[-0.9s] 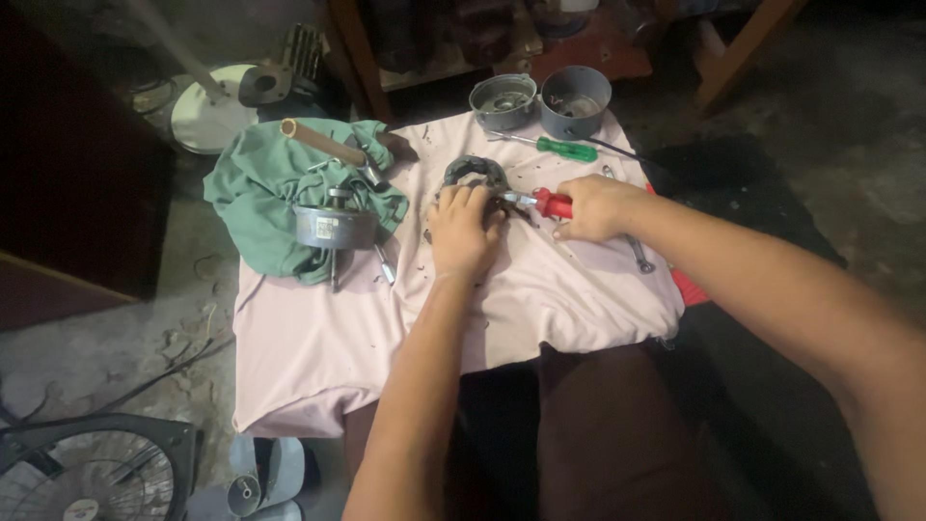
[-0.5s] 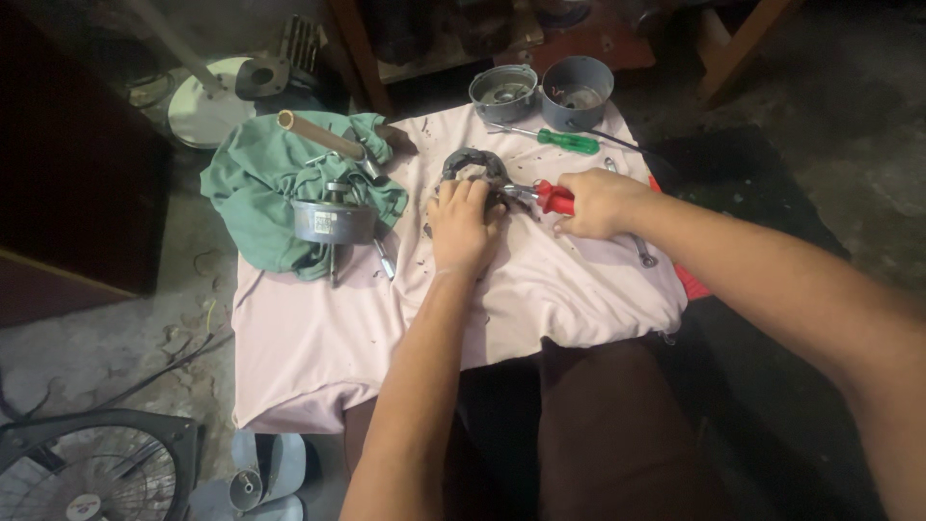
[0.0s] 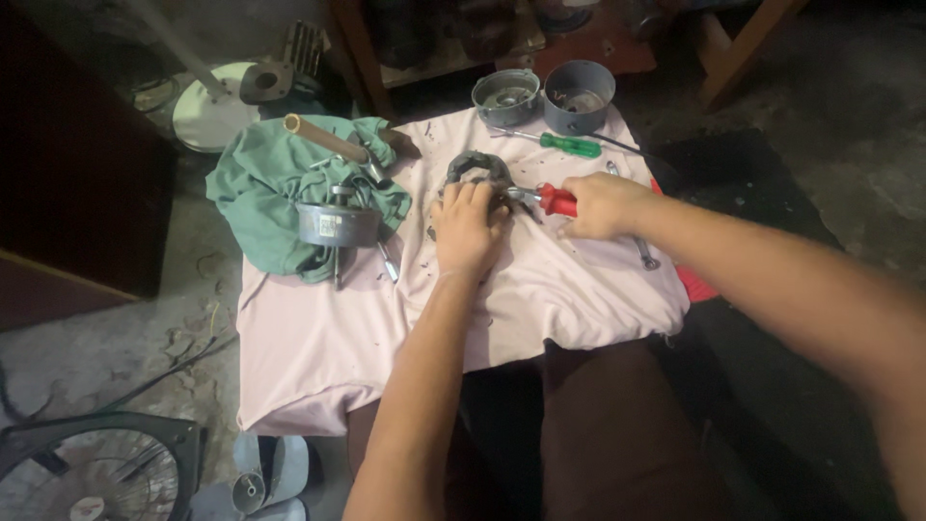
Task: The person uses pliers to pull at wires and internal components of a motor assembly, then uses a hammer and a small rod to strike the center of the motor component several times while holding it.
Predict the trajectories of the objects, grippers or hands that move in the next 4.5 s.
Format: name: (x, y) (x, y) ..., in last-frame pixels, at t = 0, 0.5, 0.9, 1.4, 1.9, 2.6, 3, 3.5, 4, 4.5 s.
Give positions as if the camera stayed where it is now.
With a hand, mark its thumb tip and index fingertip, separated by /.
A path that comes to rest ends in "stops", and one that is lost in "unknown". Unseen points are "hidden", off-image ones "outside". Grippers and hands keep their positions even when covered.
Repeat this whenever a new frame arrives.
red-handled pliers: (550, 200) (552, 182) (551, 183) (551, 186) (549, 184) (547, 193) (549, 185) (550, 189) (547, 159) (539, 179)
right hand: (564, 234)/(569, 202) (580, 199)/(571, 196) (593, 191)/(572, 198) (590, 201)/(573, 209) (565, 213)/(576, 176) (559, 229)/(578, 193) (580, 197)/(580, 172) (581, 205)/(565, 192) (565, 185)/(561, 158) (562, 200)/(560, 171)

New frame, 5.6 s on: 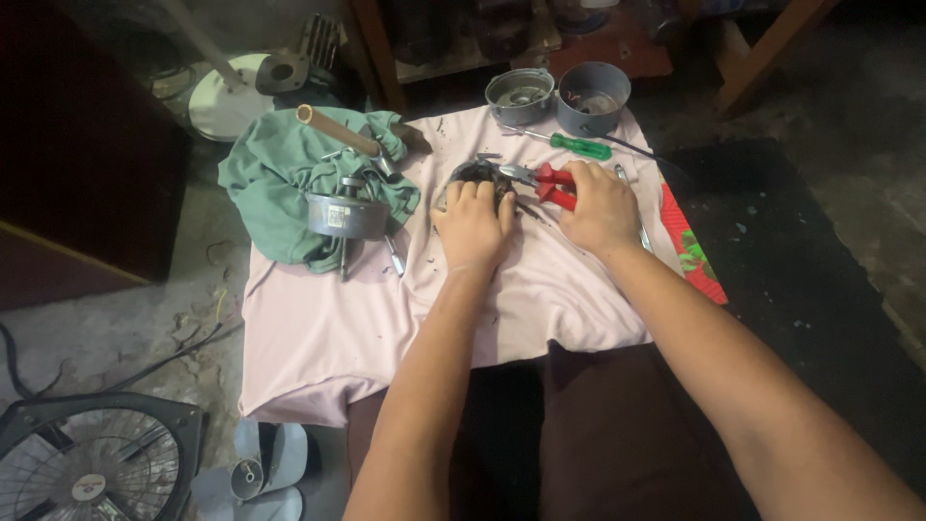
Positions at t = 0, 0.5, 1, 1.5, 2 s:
red-handled pliers: (546, 182) (564, 183) (552, 190) (547, 196) (544, 190)
right hand: (568, 206)/(567, 175) (598, 202)/(591, 197) (588, 211)/(584, 209) (581, 215)/(582, 212) (570, 220)/(582, 216)

